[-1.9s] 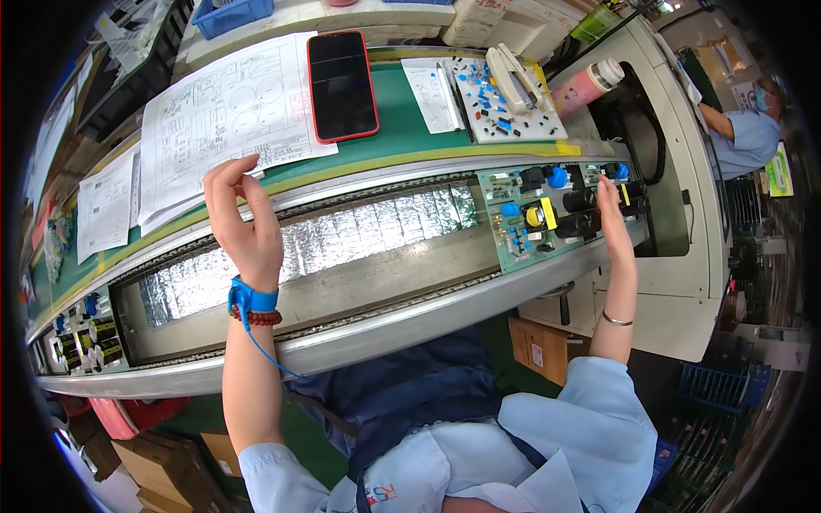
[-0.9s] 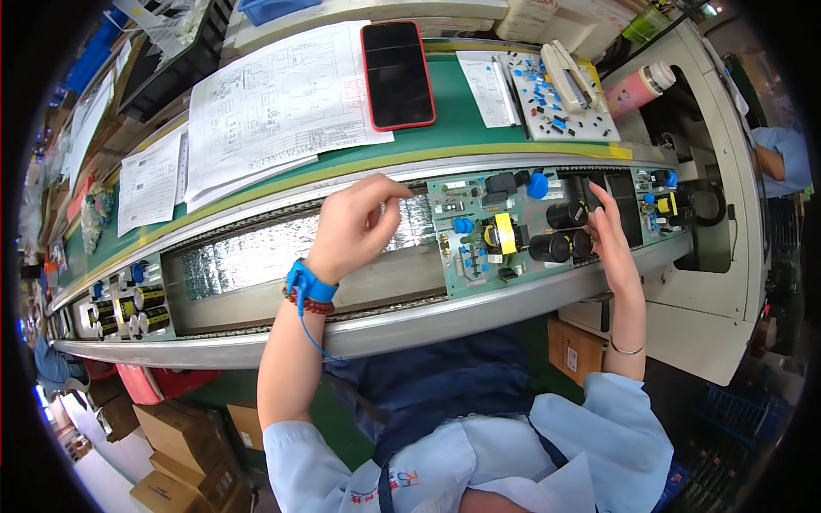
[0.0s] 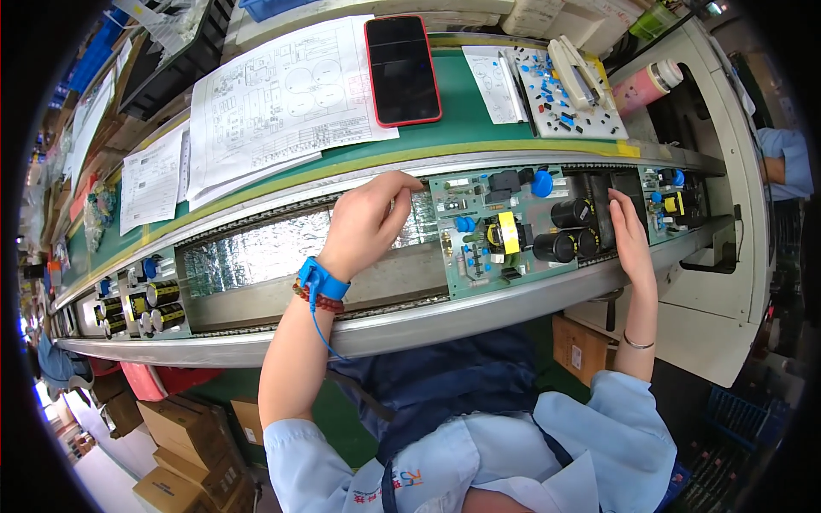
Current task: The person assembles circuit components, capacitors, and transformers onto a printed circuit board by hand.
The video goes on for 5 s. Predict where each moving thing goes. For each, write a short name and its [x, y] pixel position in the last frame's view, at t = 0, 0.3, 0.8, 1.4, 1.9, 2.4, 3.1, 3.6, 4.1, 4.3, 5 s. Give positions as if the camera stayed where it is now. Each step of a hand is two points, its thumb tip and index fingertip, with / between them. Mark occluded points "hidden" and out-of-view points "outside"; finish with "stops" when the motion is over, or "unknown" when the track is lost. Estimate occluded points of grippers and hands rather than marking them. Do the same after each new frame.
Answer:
green circuit board with capacitors and yellow transformer: [671, 203] [673, 204] [687, 201] [706, 197] [719, 204] [719, 204] [719, 204] hidden hidden hidden hidden
green circuit board with capacitors and yellow transformer: [156, 298] [156, 298] [156, 298] [156, 298] [156, 298] [156, 298] [156, 298] [156, 298] [184, 325] [196, 313] [265, 310]
left hand: [405, 194]/[418, 186] [391, 182]/[402, 175] [384, 180]/[393, 171] [380, 177]/[389, 168] [375, 174]/[385, 166] [378, 171]/[385, 163] [239, 188]/[245, 159] [129, 320]/[123, 318] [161, 305]/[164, 298] [167, 296]/[171, 292] [227, 328]/[225, 314]
right hand: [616, 202]/[610, 190] [630, 206]/[636, 197] [653, 193]/[656, 193] [674, 189]/[682, 192] [573, 161]/[570, 129] [526, 177]/[519, 155] [398, 271]/[381, 244] [394, 240]/[381, 217] [403, 226]/[394, 213] [400, 228]/[390, 212] [358, 234]/[365, 215]

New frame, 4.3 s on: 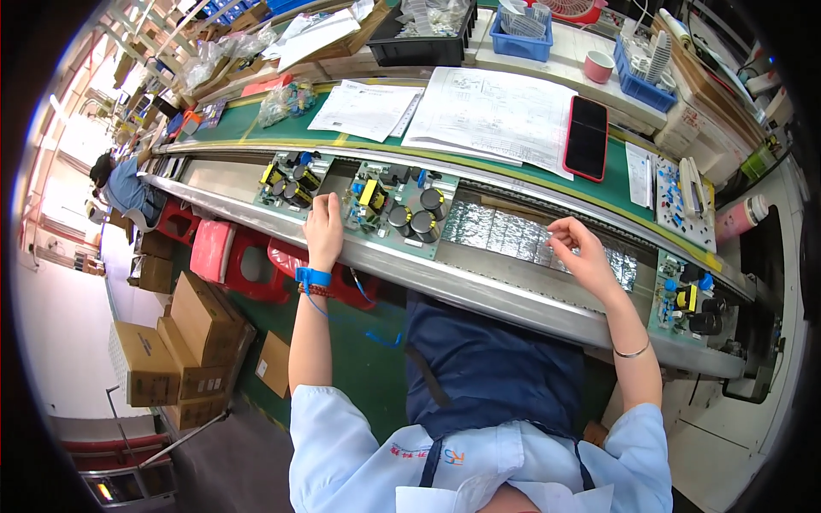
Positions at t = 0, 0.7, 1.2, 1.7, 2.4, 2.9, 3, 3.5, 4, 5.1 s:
green circuit board with capacitors and yellow transformer: [399, 205] [473, 228] [581, 276] stops
left hand: [332, 196]/[332, 198] [388, 241]/[391, 231] [450, 290]/[457, 269] [437, 286]/[441, 269] [470, 281]/[472, 261] [482, 278]/[487, 260] [484, 277]/[489, 257] [498, 284]/[502, 266] [512, 287]/[518, 261] [515, 283]/[525, 261]
right hand: [552, 242]/[549, 230] [529, 229]/[540, 219] [576, 215]/[579, 206] [588, 214]/[589, 208] [604, 207]/[604, 200] [614, 205]/[613, 197] [616, 205]/[615, 196] [621, 207]/[621, 196] [630, 207]/[631, 197] [647, 253]/[646, 248]

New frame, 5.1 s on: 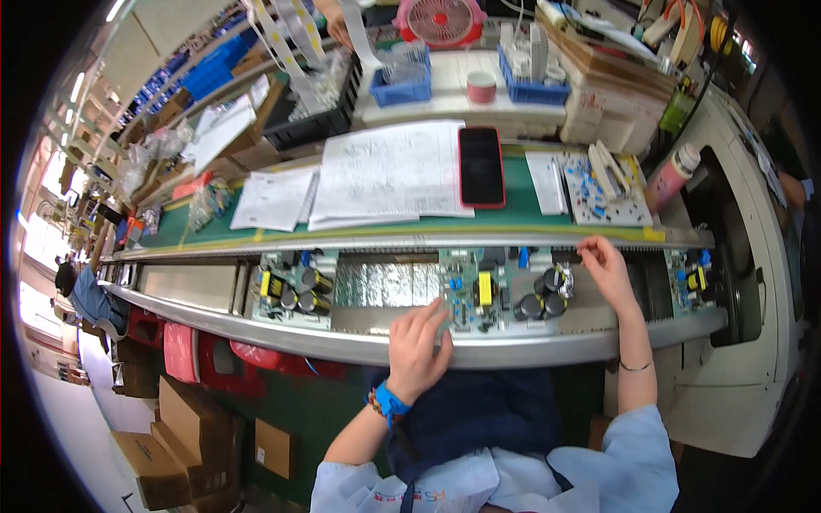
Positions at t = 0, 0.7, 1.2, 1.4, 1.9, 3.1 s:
left hand: [444, 332]/[445, 310] [439, 305]/[444, 278] [460, 273]/[468, 259] [470, 274]/[477, 258] [480, 263]/[486, 252] [527, 270]/[544, 255]
right hand: [583, 253]/[580, 248] [628, 282]/[626, 273] [626, 272]/[623, 267] [625, 272]/[622, 267] [623, 273]/[621, 268] [624, 267]/[624, 261]

